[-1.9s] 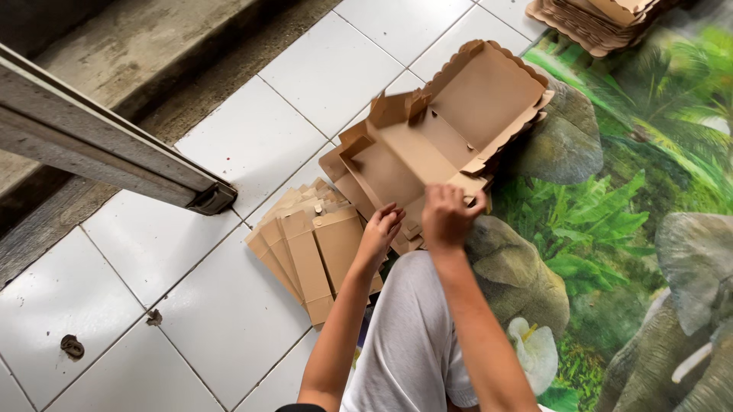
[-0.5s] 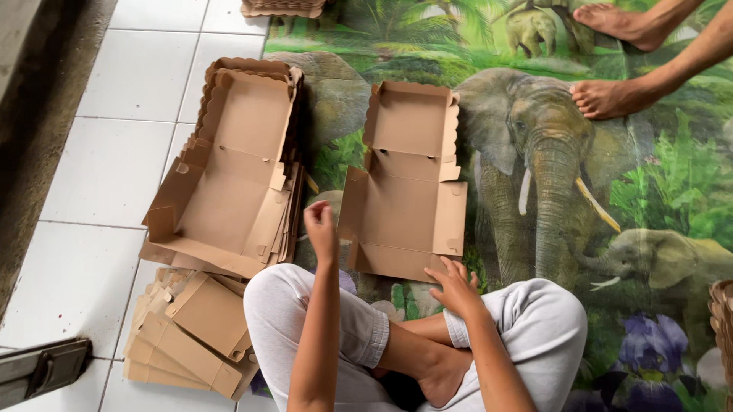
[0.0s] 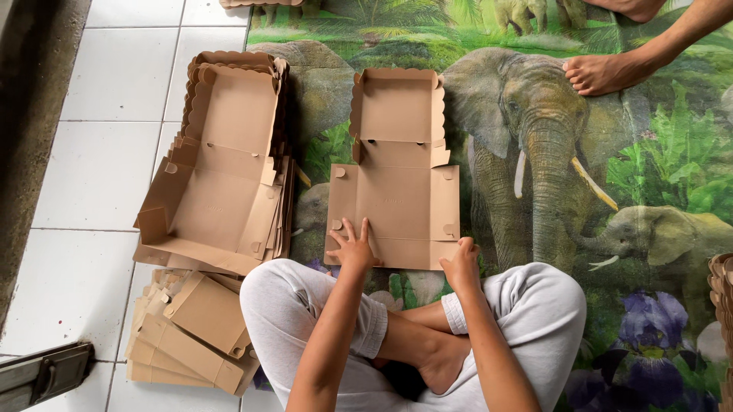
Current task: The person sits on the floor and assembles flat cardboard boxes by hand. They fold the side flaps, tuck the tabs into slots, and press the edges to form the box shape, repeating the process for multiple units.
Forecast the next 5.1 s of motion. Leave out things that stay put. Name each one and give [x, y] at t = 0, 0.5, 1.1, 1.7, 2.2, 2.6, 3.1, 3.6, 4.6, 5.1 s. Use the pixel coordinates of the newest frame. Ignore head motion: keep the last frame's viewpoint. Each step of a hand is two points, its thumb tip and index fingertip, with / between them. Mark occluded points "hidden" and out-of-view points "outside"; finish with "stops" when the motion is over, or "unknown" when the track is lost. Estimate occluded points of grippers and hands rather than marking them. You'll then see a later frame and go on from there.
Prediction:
left hand: [382, 267]/[365, 221] [399, 233]/[397, 210] [397, 155]/[396, 130] [396, 100]/[377, 72] [393, 139]/[389, 118] [392, 191]/[388, 168] [392, 228]/[378, 208] [407, 262]/[402, 232] [410, 236]/[401, 220] [407, 237]/[399, 219]
right hand: [442, 260]/[461, 245] [401, 232]/[408, 211] [397, 152]/[410, 129] [405, 92]/[424, 70] [395, 134]/[414, 115] [393, 190]/[411, 166] [404, 237]/[425, 216] [439, 242]/[452, 229] [407, 224]/[416, 202] [409, 219]/[419, 201]

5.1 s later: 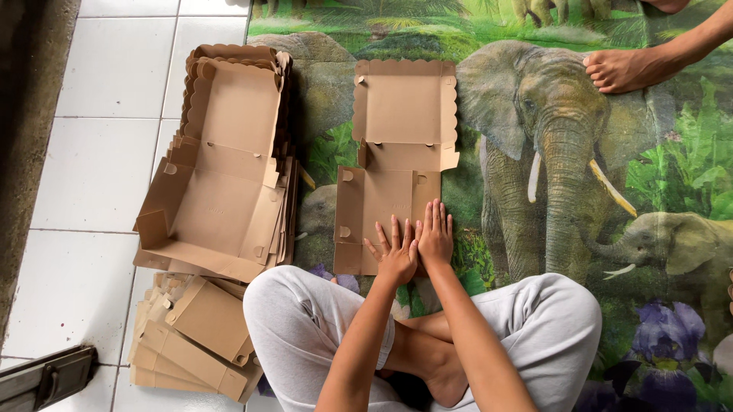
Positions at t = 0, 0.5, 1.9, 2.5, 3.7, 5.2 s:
brown scalloped cardboard box blank: [400, 167] [398, 166] [397, 165] [397, 168] [411, 168] [410, 179]
left hand: [417, 242]/[408, 222] [432, 268]/[414, 225] [436, 272]/[415, 223] [407, 251]/[403, 228] [396, 235]/[383, 216] [399, 236]/[384, 213]
right hand: [419, 222]/[429, 203] [421, 205]/[432, 185] [405, 171]/[429, 146] [408, 227]/[428, 203] [419, 239]/[438, 220] [427, 212]/[452, 196]

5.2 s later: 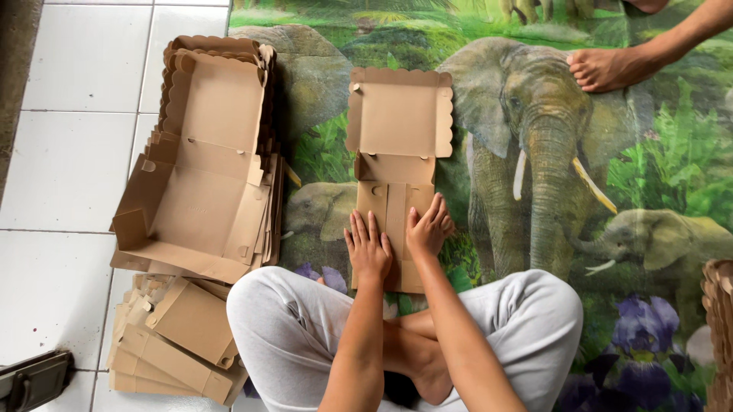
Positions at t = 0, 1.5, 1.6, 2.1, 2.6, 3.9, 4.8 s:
left hand: [385, 235]/[370, 212] [392, 185]/[374, 159] [392, 185]/[373, 159] [393, 182]/[374, 156] [393, 189]/[374, 163] [405, 301]/[371, 280] [378, 271]/[367, 248]
right hand: [413, 210]/[439, 194] [406, 181]/[429, 159] [407, 183]/[428, 162] [408, 182]/[429, 160] [406, 184]/[428, 162] [404, 298]/[425, 276] [406, 286]/[430, 258]

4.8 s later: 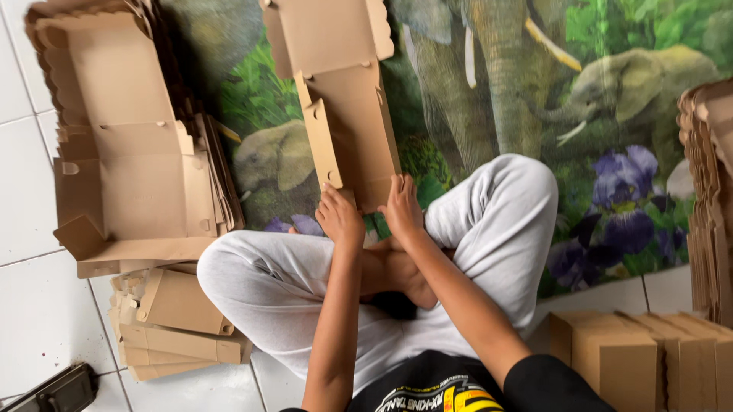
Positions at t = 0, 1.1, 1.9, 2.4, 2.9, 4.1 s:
brown scalloped cardboard box blank: [342, 89] [343, 89] [341, 89] [363, 91] [349, 90] [363, 245]
left hand: [344, 204]/[325, 184] [345, 213]/[339, 190] [390, 163]/[386, 144] [278, 143]/[274, 101] [364, 182]/[342, 174] [309, 379]/[329, 369]
right hand: [377, 211]/[393, 176] [381, 214]/[395, 185] [410, 178]/[405, 196] [424, 164]/[428, 157] [434, 150]/[435, 137] [474, 273]/[485, 266]

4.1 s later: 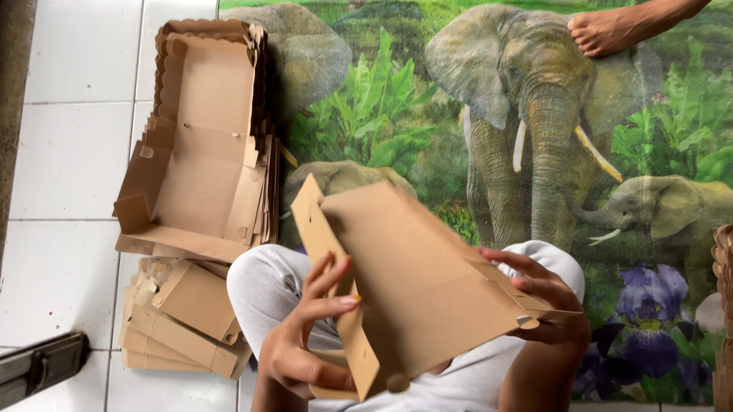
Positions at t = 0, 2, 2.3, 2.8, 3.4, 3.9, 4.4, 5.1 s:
brown scalloped cardboard box blank: [412, 280] [404, 272] [434, 234] [413, 185] [410, 188] [425, 165] [408, 172] [403, 185]
left hand: [341, 391]/[356, 389] [306, 208]/[303, 223] [307, 214]/[294, 202] [338, 152]/[368, 168] [348, 165]/[354, 171] [360, 166]/[366, 188] [361, 182]/[345, 186] [349, 196]/[340, 193]

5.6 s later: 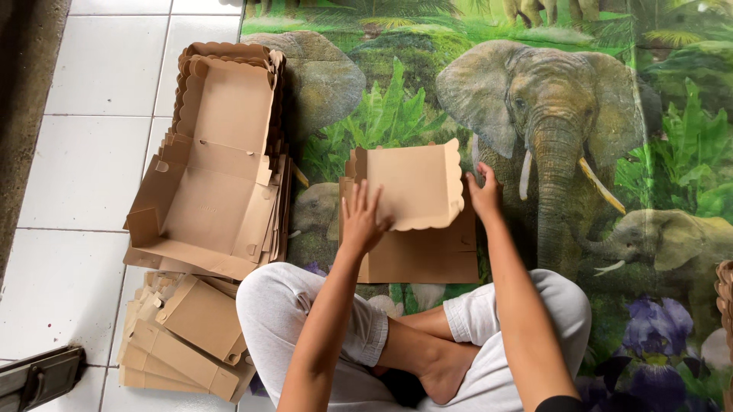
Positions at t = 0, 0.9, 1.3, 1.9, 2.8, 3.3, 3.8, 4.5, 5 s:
brown scalloped cardboard box blank: [410, 213] [406, 215] [406, 221] [406, 225] [406, 224] [406, 226] stops
left hand: [391, 217]/[375, 189] [372, 215]/[347, 188] [368, 221]/[367, 193] [405, 207]/[381, 181] [401, 198]/[382, 172] [397, 212]/[381, 187] [406, 278]/[376, 233] [395, 251]/[395, 245] [369, 238]/[366, 236]
right hand: [469, 175]/[478, 165] [454, 192]/[460, 186] [445, 215]/[449, 194] [411, 210]/[435, 187] [409, 200]/[434, 174] [407, 215]/[433, 188] [411, 277]/[435, 238] [417, 268]/[406, 231] [445, 243]/[445, 242]

